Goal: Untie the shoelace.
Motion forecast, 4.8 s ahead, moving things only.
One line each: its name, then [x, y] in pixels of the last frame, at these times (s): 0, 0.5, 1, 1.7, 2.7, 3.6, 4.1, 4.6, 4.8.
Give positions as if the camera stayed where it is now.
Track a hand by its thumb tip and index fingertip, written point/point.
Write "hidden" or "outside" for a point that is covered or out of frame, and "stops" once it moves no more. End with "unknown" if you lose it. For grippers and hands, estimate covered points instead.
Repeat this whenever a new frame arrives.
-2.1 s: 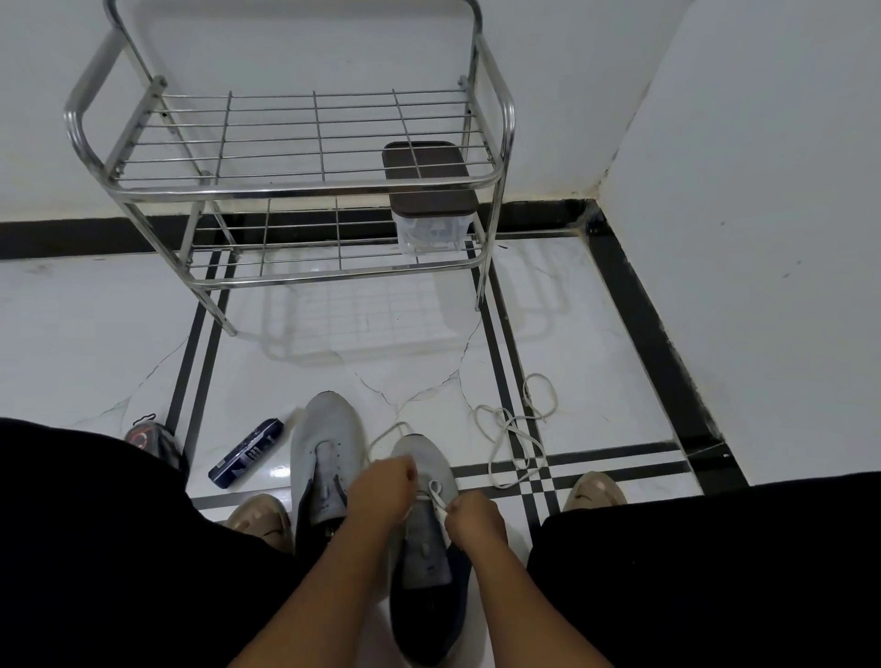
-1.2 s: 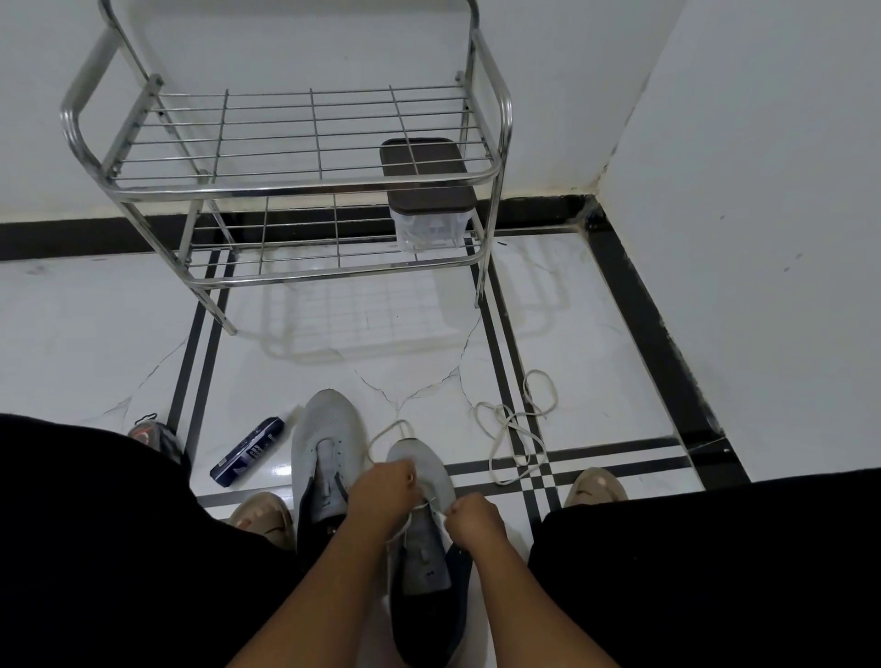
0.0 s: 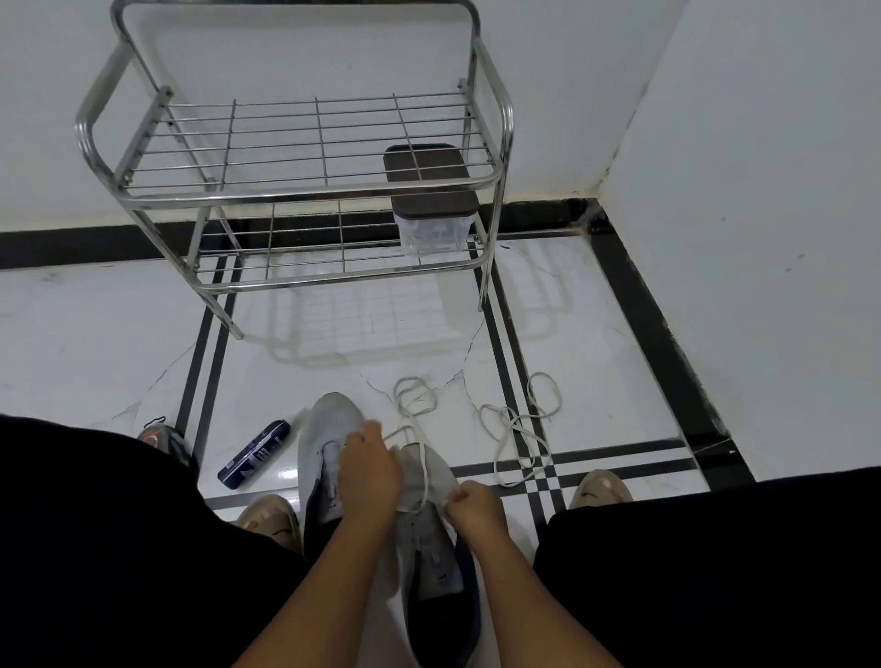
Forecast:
off-white shoelace: [414, 427] [407, 425] [466, 451] [463, 453] [446, 460] [396, 468] [394, 436] [450, 423] [496, 476]
left hand: [393, 444]/[376, 426] [406, 508]/[399, 522] [396, 521]/[391, 531] [401, 521]/[398, 529] [395, 497]/[391, 487] [390, 337]/[408, 333] [413, 351]/[432, 352] [402, 435]/[408, 457] [404, 475]/[407, 491]
right hand: [449, 504]/[443, 505] [414, 503]/[437, 508] [537, 403]/[523, 402] [518, 436]/[512, 437] [449, 447]/[443, 449] [406, 403]/[388, 438] [376, 444]/[383, 436] [495, 373]/[486, 387] [511, 413]/[506, 418]

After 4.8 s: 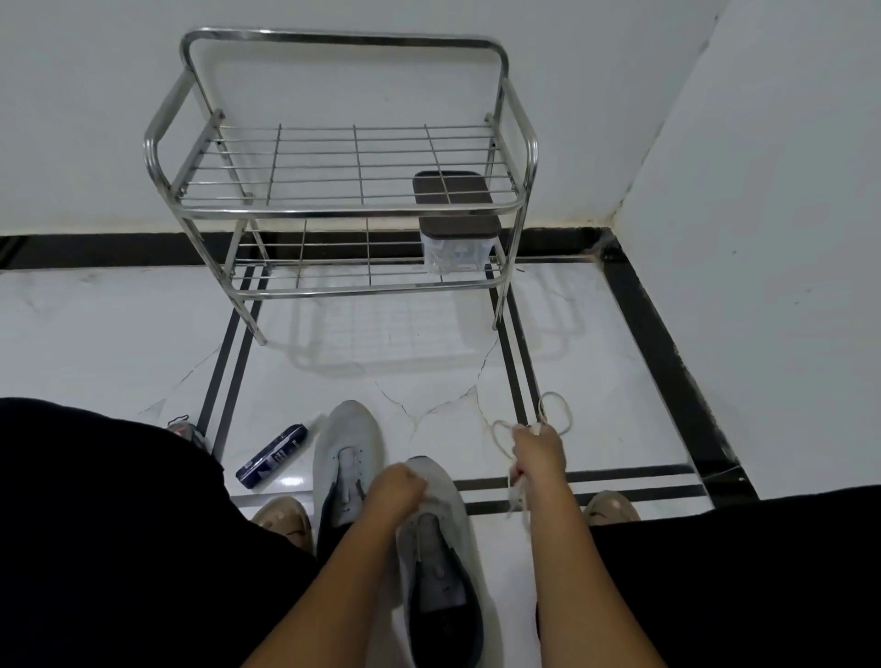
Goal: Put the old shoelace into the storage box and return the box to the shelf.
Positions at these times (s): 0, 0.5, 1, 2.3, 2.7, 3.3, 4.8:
grey sneaker: [439, 565] [439, 565] [426, 556] [384, 411] [394, 422] stops
grey sneaker: [346, 479] [347, 486] [349, 484] [326, 436] stops
off-white shoelace: [519, 475] [509, 453] [527, 407] stops
clear plastic storage box: [457, 249] [457, 249] [457, 249] [457, 249] [445, 248] [409, 314] [434, 405]
dark brown box lid: [456, 204] [456, 204] [456, 204] [456, 204] [453, 203] [427, 279] [564, 368]
left hand: [418, 483]/[420, 499] [361, 493]/[334, 479] [328, 502]/[329, 505] [384, 438]/[376, 417] [382, 445]/[373, 422] [365, 360]/[411, 372] [398, 416]/[436, 425]
right hand: [525, 428]/[519, 433] [494, 475]/[513, 467] [453, 582]/[481, 579] [449, 326]/[450, 315] [453, 250]/[451, 241] [439, 320]/[437, 308] [639, 381]/[625, 390]

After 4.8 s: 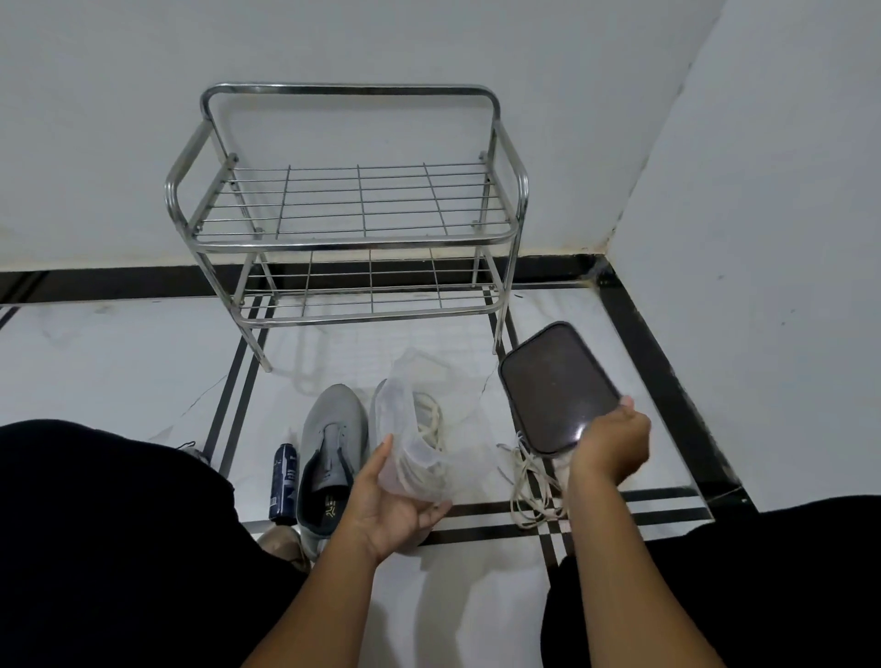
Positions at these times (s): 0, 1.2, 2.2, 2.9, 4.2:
off-white shoelace: [534, 493] [534, 493] [534, 493] [534, 493] [571, 477]
off-white shoelace: [540, 478] [540, 478] [540, 478] [540, 478] [595, 451]
clear plastic storage box: [434, 427] [436, 435] [459, 448] [427, 401] [458, 419]
dark brown box lid: [559, 388] [501, 461] [514, 464] stops
bundle of white shoelaces: [427, 430] [428, 444] [450, 485] [461, 502] [461, 502]
left hand: [398, 438]/[436, 447] [407, 406]/[390, 420] [455, 418]/[422, 414] [405, 384]/[374, 385] [437, 401]/[417, 392]
right hand: [630, 400]/[618, 410] [528, 469]/[506, 457] [444, 493]/[439, 480] [484, 466]/[494, 454] [582, 453]/[632, 502]

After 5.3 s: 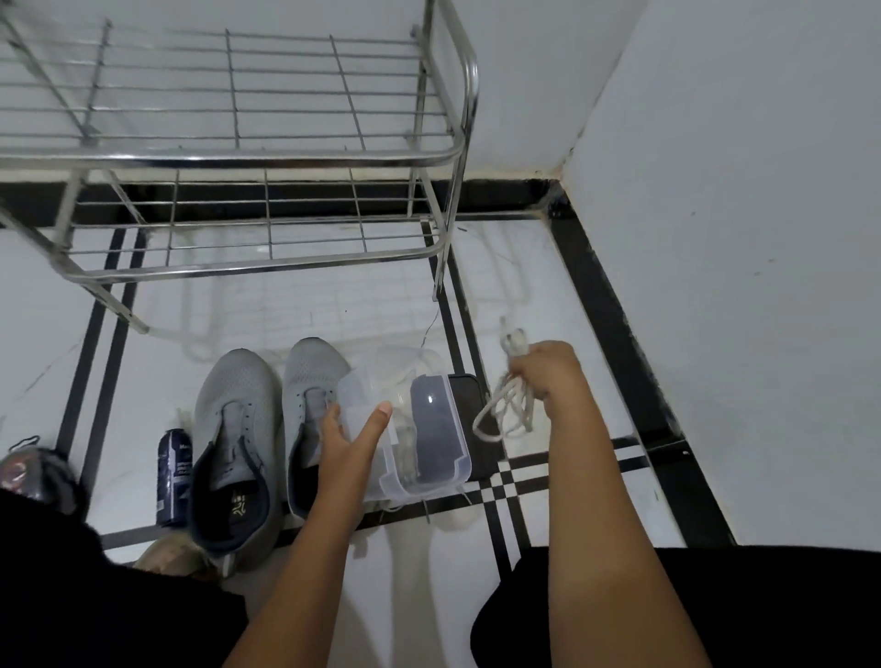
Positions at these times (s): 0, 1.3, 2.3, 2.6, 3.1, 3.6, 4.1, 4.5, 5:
off-white shoelace: [507, 399] [389, 457] [353, 403] [358, 405] [372, 423] [377, 444] [384, 471] [376, 470] [317, 406]
off-white shoelace: [516, 383] [400, 447] [360, 406] [365, 408] [379, 428] [385, 446] [393, 468] [384, 467] [331, 400]
clear plastic storage box: [405, 427] [391, 432] [340, 399] [344, 401] [351, 409] [358, 442] [355, 443] [356, 441] [309, 365]
dark brown box lid: [458, 427] [458, 427] [458, 427] [455, 428] [478, 358] [363, 375] [369, 368] [369, 360] [320, 265]
left hand: [388, 400]/[351, 392] [357, 394]/[341, 382] [277, 401]/[308, 393] [285, 403]/[316, 394] [305, 386]/[339, 389] [292, 374]/[309, 376] [313, 359]/[325, 361] [341, 357]/[331, 359] [238, 242]/[271, 274]
right hand: [515, 369]/[515, 372] [402, 351]/[401, 357] [489, 457]/[499, 467] [490, 471]/[500, 465] [489, 421]/[476, 419] [449, 411]/[439, 396] [457, 402]/[446, 403] [469, 398]/[449, 413] [408, 309]/[392, 321]

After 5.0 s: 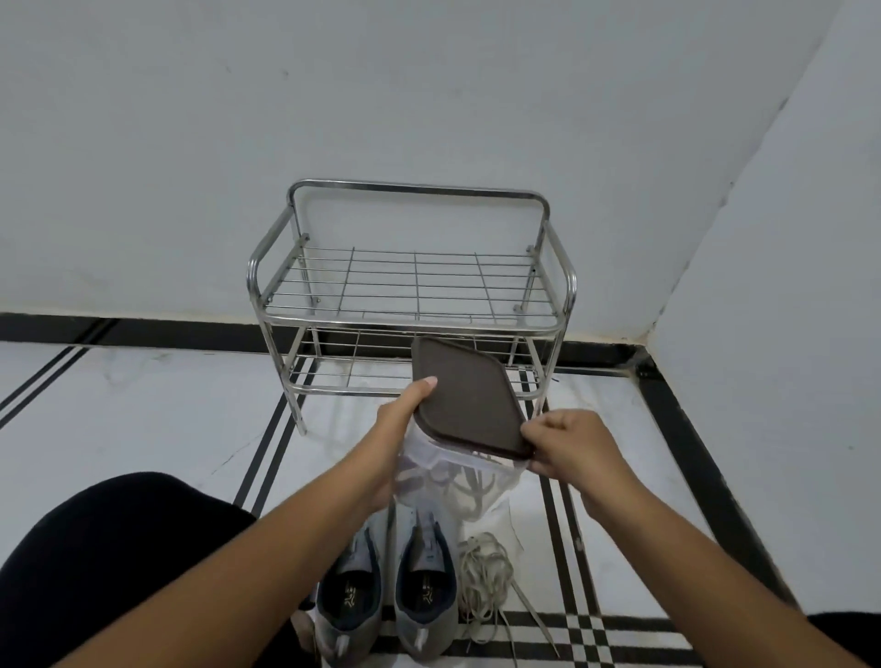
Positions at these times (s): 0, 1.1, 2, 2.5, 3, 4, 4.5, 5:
off-white shoelace: [471, 485] [473, 473] [468, 461] hidden hidden [482, 450] [484, 398] [493, 375]
off-white shoelace: [476, 485] [478, 473] [475, 461] hidden hidden [488, 450] [488, 397] [497, 374]
clear plastic storage box: [458, 461] [460, 454] [469, 449] [487, 488] [490, 510] [485, 439] [489, 386] [497, 365]
dark brown box lid: [469, 397] [472, 399] [473, 379] [490, 483] [490, 508] [484, 385] [485, 344] [498, 326]
left hand: [436, 379]/[439, 399] [447, 378]/[465, 397] [448, 381]/[467, 397] [442, 373]/[466, 397] [453, 389]/[482, 407] [473, 402]/[459, 406] [464, 358]/[452, 362] [472, 344]/[466, 340]
right hand: [527, 432]/[515, 439] [529, 435]/[518, 433] [507, 407]/[494, 412] [511, 429]/[499, 401] [518, 387]/[476, 404] [520, 406]/[512, 415] [525, 358]/[521, 359] [532, 351]/[534, 346]

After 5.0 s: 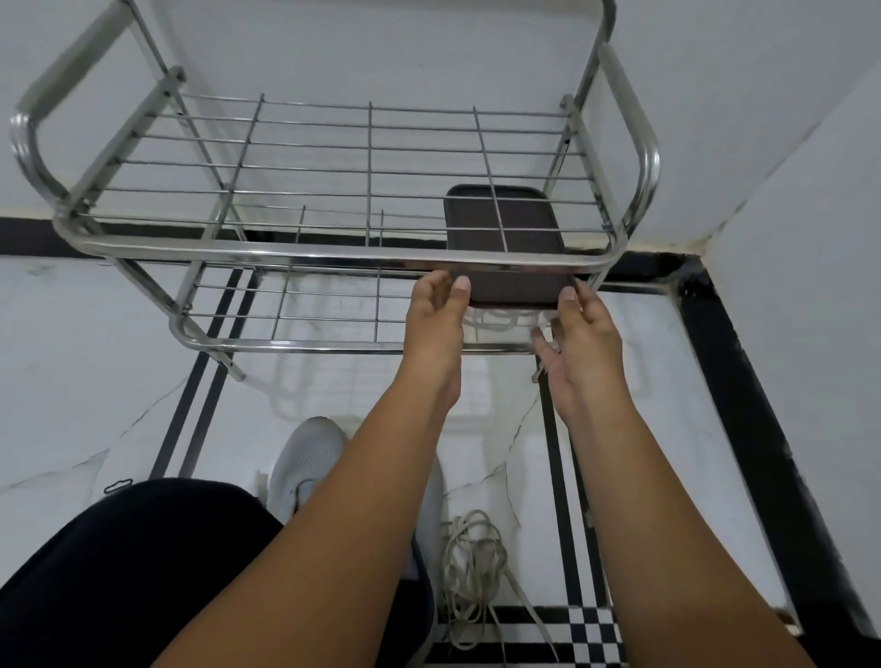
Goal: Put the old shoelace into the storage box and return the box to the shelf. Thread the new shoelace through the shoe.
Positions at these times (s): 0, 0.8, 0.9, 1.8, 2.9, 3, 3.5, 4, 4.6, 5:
grey sneaker: [424, 565] [424, 565] [424, 565] [401, 544] [473, 648] stops
grey sneaker: [307, 475] [307, 475] [307, 475] [318, 572] outside outside outside outside outside outside
bundle of white shoelaces: [474, 567] [474, 567] [474, 554] [570, 580] [578, 658] [574, 663] [552, 609] [556, 609] stops
left hand: [465, 281]/[455, 270] [421, 468]/[395, 440] [411, 523]/[373, 492] [373, 591]/[347, 549] outside/[350, 650] [376, 640]/[354, 633] [356, 618]/[353, 627] [359, 622]/[360, 636] [353, 638]/[365, 642] [359, 637]/[369, 640]
right hand: [562, 293]/[565, 280] [475, 551]/[478, 521] [443, 636]/[440, 578] [620, 622]/[634, 622] [548, 573]/[528, 556] [524, 525]/[512, 516] [379, 605]/[372, 616] [382, 605]/[375, 614] [383, 627]/[383, 630] [392, 628]/[386, 644]

